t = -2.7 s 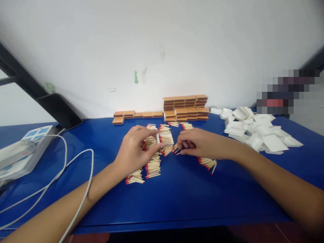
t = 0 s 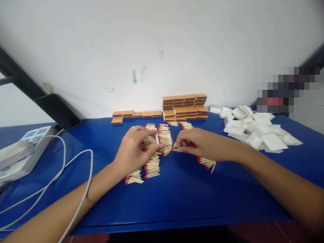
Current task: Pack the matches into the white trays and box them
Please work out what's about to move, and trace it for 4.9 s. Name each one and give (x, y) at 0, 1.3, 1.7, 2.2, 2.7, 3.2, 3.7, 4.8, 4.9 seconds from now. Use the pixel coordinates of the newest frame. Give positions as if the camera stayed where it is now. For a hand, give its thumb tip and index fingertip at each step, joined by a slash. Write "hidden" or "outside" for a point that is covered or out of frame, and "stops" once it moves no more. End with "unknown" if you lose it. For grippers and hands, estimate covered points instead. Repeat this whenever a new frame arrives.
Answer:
small bunch of red-tipped matches: (175, 146) (176, 144) (170, 139) (168, 141) hidden hidden hidden hidden hidden
pinch of red-tipped matches: hidden hidden hidden hidden (176, 149) (178, 143) (178, 155) (173, 144) (171, 141)
left hand: (163, 145)/(159, 133) (163, 143)/(157, 132) (166, 149)/(162, 136) (168, 150)/(164, 136) (164, 143)/(158, 133) (165, 147)/(160, 136) (164, 145)/(159, 134) (165, 147)/(159, 135) (166, 148)/(161, 136)
right hand: (177, 149)/(181, 151) (181, 147)/(183, 148) (174, 139)/(178, 141) (172, 139)/(175, 142) (180, 149)/(181, 151) (179, 139)/(184, 142) (186, 152)/(185, 155) (177, 143)/(181, 145) (175, 139)/(179, 142)

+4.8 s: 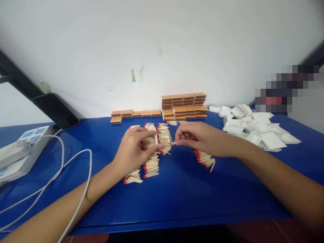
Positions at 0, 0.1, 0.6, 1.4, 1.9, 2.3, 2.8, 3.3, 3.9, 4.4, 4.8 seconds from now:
red-tipped match: hidden hidden hidden (175, 145) (167, 136) (167, 141) hidden hidden hidden hidden hidden
few red-tipped matches: hidden hidden hidden hidden hidden hidden hidden (174, 141) (167, 152) (170, 140) (173, 136)
left hand: (164, 146)/(158, 135) (165, 147)/(159, 135) (165, 147)/(161, 135) (163, 144)/(158, 133) (165, 147)/(160, 135) (168, 151)/(163, 138) (166, 146)/(161, 135) (161, 140)/(155, 131) stops
right hand: (176, 142)/(179, 144) (173, 139)/(178, 142) (175, 134)/(179, 138) (179, 142)/(181, 146) (173, 134)/(176, 138) (172, 139)/(173, 142) (175, 132)/(175, 136) (180, 139)/(183, 143) (168, 153)/(170, 153) (175, 139)/(180, 142) (176, 134)/(182, 138)

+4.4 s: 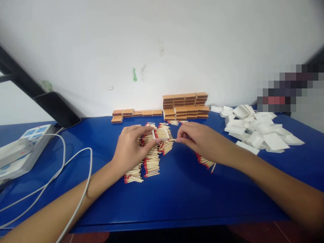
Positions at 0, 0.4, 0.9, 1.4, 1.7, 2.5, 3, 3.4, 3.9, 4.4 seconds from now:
white matchbox tray: (160, 134) (160, 134) (165, 139) (159, 132) (161, 134) (161, 135) (166, 141) (159, 132) (161, 133) (165, 139)
few red-tipped matches: hidden hidden hidden hidden (168, 153) (169, 145) (166, 140) hidden hidden hidden
few red-tipped matches: hidden hidden hidden hidden hidden hidden hidden hidden (169, 152) (167, 137)
left hand: (161, 140)/(155, 131) (161, 140)/(155, 131) (166, 147)/(160, 135) (159, 137)/(153, 130) (160, 138)/(154, 131) (161, 140)/(155, 131) (166, 148)/(161, 137) (159, 137)/(153, 130) (160, 138)/(154, 131) (166, 145)/(159, 134)
right hand: (176, 139)/(181, 142) (177, 134)/(183, 138) (172, 139)/(174, 141) (172, 148)/(171, 151) (172, 151)/(172, 154) (173, 144)/(176, 148) (172, 137)/(172, 141) (174, 145)/(174, 148) (175, 150)/(175, 153) (174, 135)/(176, 138)

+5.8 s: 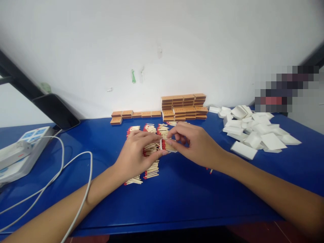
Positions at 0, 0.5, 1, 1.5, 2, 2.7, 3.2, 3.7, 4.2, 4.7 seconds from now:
white matchbox tray: (168, 144) (166, 141) (159, 135) (156, 132) (156, 130) (154, 127) (155, 129) (159, 133) stops
orange matchbox sleeve: (179, 109) (179, 109) (179, 110) (183, 114) (171, 127) (179, 133) (178, 135) (175, 132) (174, 131) (170, 132)
left hand: (167, 151)/(164, 141) (166, 149)/(162, 138) (158, 140)/(152, 132) (155, 137)/(150, 130) (155, 135)/(150, 128) (153, 132)/(148, 128) (154, 135)/(149, 129) (157, 138)/(152, 130) (159, 140)/(153, 132) (160, 141)/(155, 132)
right hand: (169, 140)/(170, 141) (171, 135)/(172, 136) (179, 114)/(179, 109) (182, 116)/(184, 115) (175, 132)/(172, 131) (180, 135)/(177, 137) (178, 140)/(175, 135) (175, 140)/(171, 129) (175, 138)/(171, 127) (169, 142)/(169, 128)

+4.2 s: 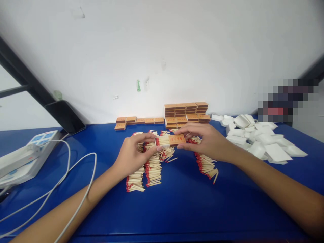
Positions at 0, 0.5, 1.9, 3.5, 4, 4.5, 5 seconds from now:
orange matchbox sleeve: (177, 140) (173, 141) (139, 117) stops
white matchbox tray: (217, 118) (217, 118) (217, 118) (216, 118) (195, 116) (159, 143) (159, 145)
left hand: (162, 148)/(157, 139) (164, 148)/(158, 139) (138, 119)/(136, 114) (141, 133)/(142, 133) (153, 143)/(153, 138) (159, 151)/(155, 141) (160, 153)/(155, 142)
right hand: (178, 147)/(174, 136) (173, 150)/(173, 136) (181, 129)/(176, 121) (214, 119)/(216, 117) (196, 117)/(198, 111) (172, 136)/(173, 135) (176, 132)/(178, 134)

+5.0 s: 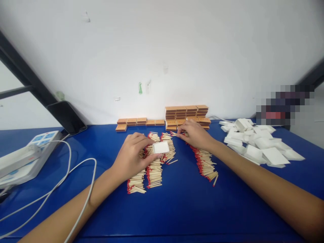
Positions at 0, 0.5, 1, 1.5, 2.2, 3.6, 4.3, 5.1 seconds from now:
white matchbox tray: (161, 147) (161, 149) (162, 150) (163, 152) (166, 154) (163, 150) stops
few red-tipped matches: (174, 134) (175, 138) (177, 141) (165, 151) (167, 154) hidden hidden hidden
left hand: (161, 155)/(157, 144) (161, 157)/(156, 145) (162, 157)/(157, 145) (164, 158)/(159, 147) (168, 163)/(163, 149) (163, 157)/(158, 146) stops
right hand: (177, 134)/(179, 136) (181, 139)/(183, 141) (180, 142)/(184, 143) (169, 152)/(173, 154) (169, 153)/(169, 156) (179, 140)/(181, 143) (180, 141)/(182, 143) (183, 140)/(184, 144)

